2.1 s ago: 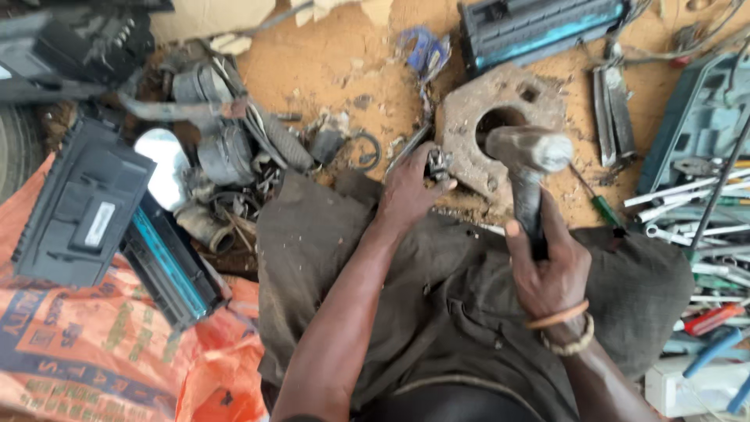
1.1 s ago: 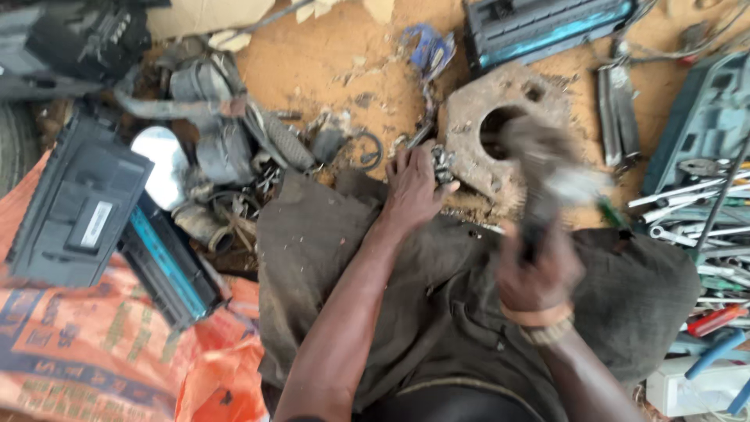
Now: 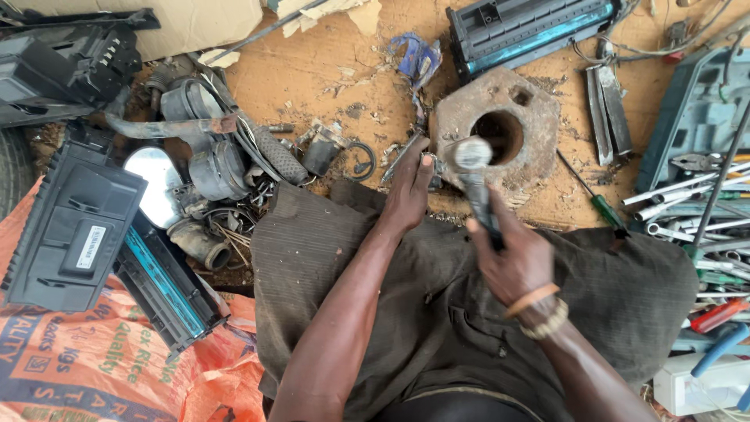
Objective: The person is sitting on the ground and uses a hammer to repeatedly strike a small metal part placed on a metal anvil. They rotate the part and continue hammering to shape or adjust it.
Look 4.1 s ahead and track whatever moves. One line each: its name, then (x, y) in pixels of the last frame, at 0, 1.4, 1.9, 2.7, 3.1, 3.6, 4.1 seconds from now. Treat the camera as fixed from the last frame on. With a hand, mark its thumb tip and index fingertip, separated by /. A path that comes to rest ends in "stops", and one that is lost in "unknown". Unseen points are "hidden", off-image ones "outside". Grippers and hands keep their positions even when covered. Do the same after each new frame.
steel hammer with metal handle: (476, 185) (518, 186) (551, 213) (473, 191) (477, 193) (480, 181) (526, 172)
small grey metal part: (435, 173) (437, 171) (438, 171) (436, 166) (429, 159) (433, 155) (433, 155)
left hand: (428, 157)/(424, 139) (421, 153)/(420, 142) (425, 157)/(426, 154) (416, 151)/(425, 152) (412, 148)/(421, 150) (417, 143)/(422, 148) (417, 143)/(421, 146)
right hand: (472, 225)/(496, 187) (505, 233)/(538, 197) (519, 234)/(552, 192) (472, 228)/(494, 188) (480, 225)/(495, 187) (486, 217)/(499, 172) (520, 214)/(545, 171)

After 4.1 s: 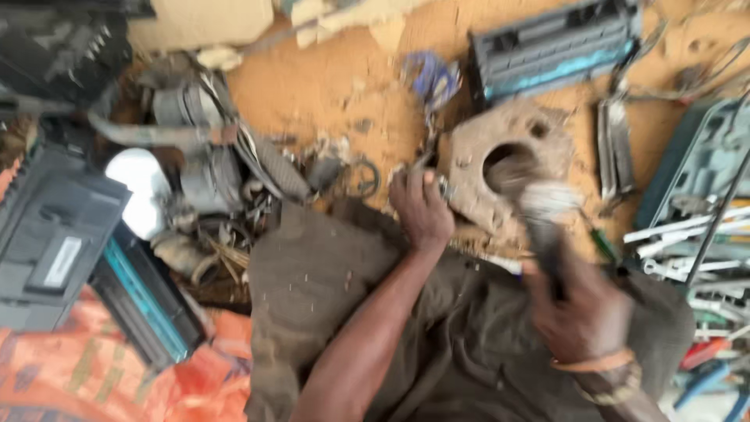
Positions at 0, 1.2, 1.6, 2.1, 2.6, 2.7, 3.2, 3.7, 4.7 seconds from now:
steel hammer with metal handle: (543, 224) (484, 218) (497, 222) (492, 216) (521, 264) (520, 261) (528, 241) stops
small grey metal part: (443, 186) (435, 182) (438, 186) (434, 185) (403, 175) (373, 164) (248, 166) (227, 164) (250, 154)
left hand: (428, 174)/(430, 176) (420, 170)/(419, 170) (417, 168)/(420, 181) (421, 169)/(421, 171) (372, 151)/(393, 147) (334, 150)/(356, 142) (190, 156)/(208, 134) (175, 165)/(198, 143) (201, 148)/(219, 130)
right hand: (531, 261)/(559, 223) (489, 257)/(500, 219) (495, 250)/(508, 213) (492, 248)/(508, 206) (523, 267)/(510, 265) (522, 273)/(525, 263) (436, 251)/(439, 239) (286, 113)/(287, 103) (454, 13)/(463, 9)

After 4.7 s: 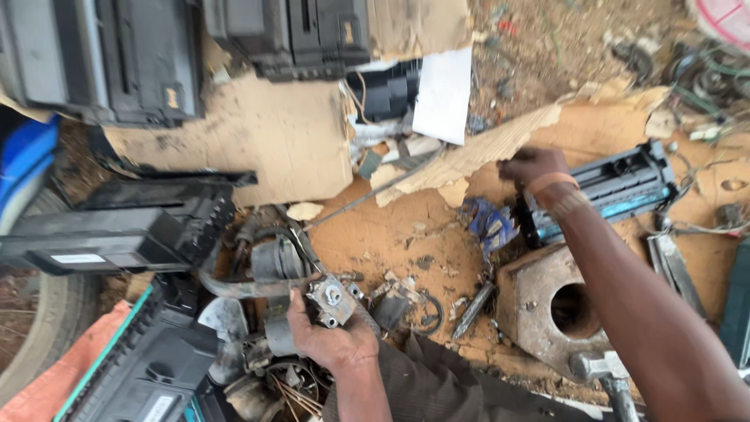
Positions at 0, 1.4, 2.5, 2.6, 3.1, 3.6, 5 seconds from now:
steel hammer with metal handle: (618, 394) (618, 394) (618, 394) (618, 394) (615, 411) (603, 385) (641, 397)
small grey metal part: (332, 301) (486, 308) (541, 321) (521, 314) (520, 318) (513, 314) (531, 322)
left hand: (290, 298)/(306, 281) (435, 267)/(486, 279) (561, 343)/(549, 292) (541, 333)/(525, 285) (526, 345)/(516, 287) (518, 342)/(506, 286) (542, 349)/(524, 292)
right hand: (500, 164)/(505, 158) (517, 349)/(528, 319) (570, 326)/(562, 316) (593, 349)/(609, 328) (601, 420)/(594, 381) (582, 401)/(606, 353) outside/(662, 395)

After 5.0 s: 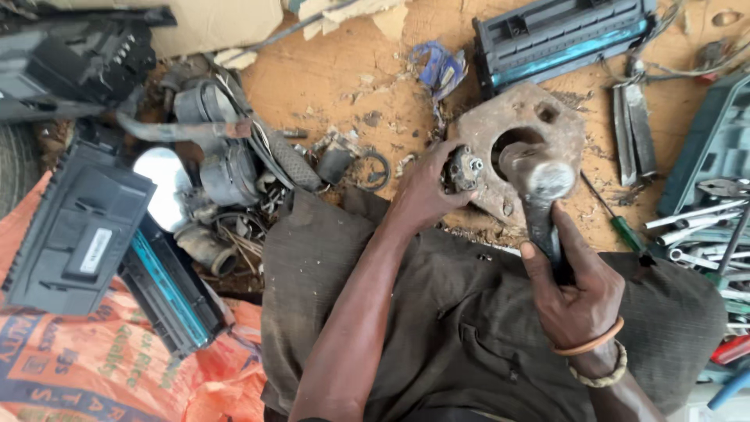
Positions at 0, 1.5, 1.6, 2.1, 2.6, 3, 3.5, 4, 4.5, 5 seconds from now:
steel hammer with metal handle: (539, 211) (491, 219) (510, 221) (552, 252) (576, 237) (542, 258) (590, 343) (590, 343) (590, 343) outside
small grey metal part: (463, 170) (466, 178) (466, 172) (466, 172) (463, 166) (490, 171) (503, 183) (500, 178) (534, 125) (538, 130)
left hand: (471, 195)/(458, 141) (478, 207)/(461, 155) (477, 202)/(457, 154) (478, 198)/(451, 146) (467, 190)/(453, 144) (496, 209)/(489, 141) (487, 185)/(492, 165) (497, 202)/(485, 150) (531, 136)/(540, 93) (542, 100)/(528, 105)
right hand: (530, 254)/(564, 215) (501, 241)/(513, 199) (509, 246)/(531, 204) (535, 245)/(567, 213) (557, 272)/(596, 230) (532, 260)/(554, 230) (494, 204)/(516, 162) (508, 190)/(516, 163) (523, 253)/(533, 237) (582, 225)/(612, 189)

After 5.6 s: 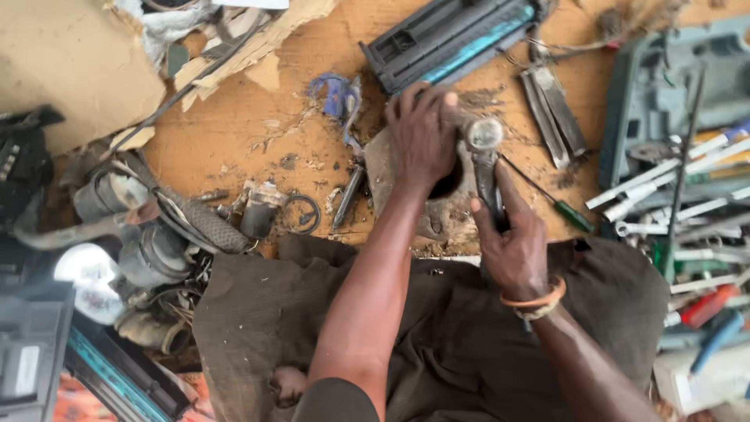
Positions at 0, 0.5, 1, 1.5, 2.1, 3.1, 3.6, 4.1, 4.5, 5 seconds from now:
steel hammer with metal handle: (486, 171) (554, 167) (526, 241) (537, 238) (528, 153) (607, 148) (612, 151) (573, 152) (565, 167) (656, 140)
small grey metal part: (455, 118) (454, 127) (453, 135) (441, 121) (447, 125) stops
left hand: (456, 107)/(449, 100) (451, 106)/(450, 102) (463, 153)/(444, 115) (457, 151)/(442, 88) (458, 156)/(448, 94) (464, 156)/(454, 97) (461, 157)/(458, 101) (459, 157)/(456, 99) (461, 155)/(454, 96) (454, 156)/(456, 99)
right hand: (478, 205)/(509, 163) (506, 198)/(539, 158) (494, 250)/(493, 224) (497, 245)/(495, 217) (485, 176)/(513, 127) (548, 184)/(590, 132) (527, 180)/(547, 158) (504, 186)/(531, 134) (504, 196)/(530, 150) (542, 193)/(569, 149)

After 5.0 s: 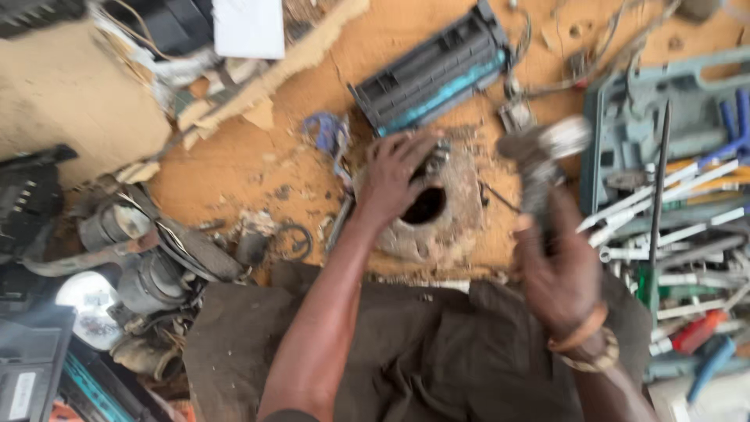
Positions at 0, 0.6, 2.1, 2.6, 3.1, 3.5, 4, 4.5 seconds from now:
steel hammer with metal handle: (537, 182) (510, 212) (552, 132) (569, 150) (491, 207) (488, 204) (503, 189) (585, 130)
left hand: (440, 186)/(439, 134) (442, 180)/(421, 130) (447, 180)/(421, 135) (451, 186)/(420, 136) (441, 180)/(421, 138) (441, 179)/(426, 126) stops
right hand: (516, 221)/(539, 179) (500, 239)/(513, 204) (537, 174)/(554, 132) (562, 201)/(576, 166) (494, 214)/(482, 209) (489, 208)/(476, 201) (498, 218)/(503, 185) (536, 169)/(556, 127)

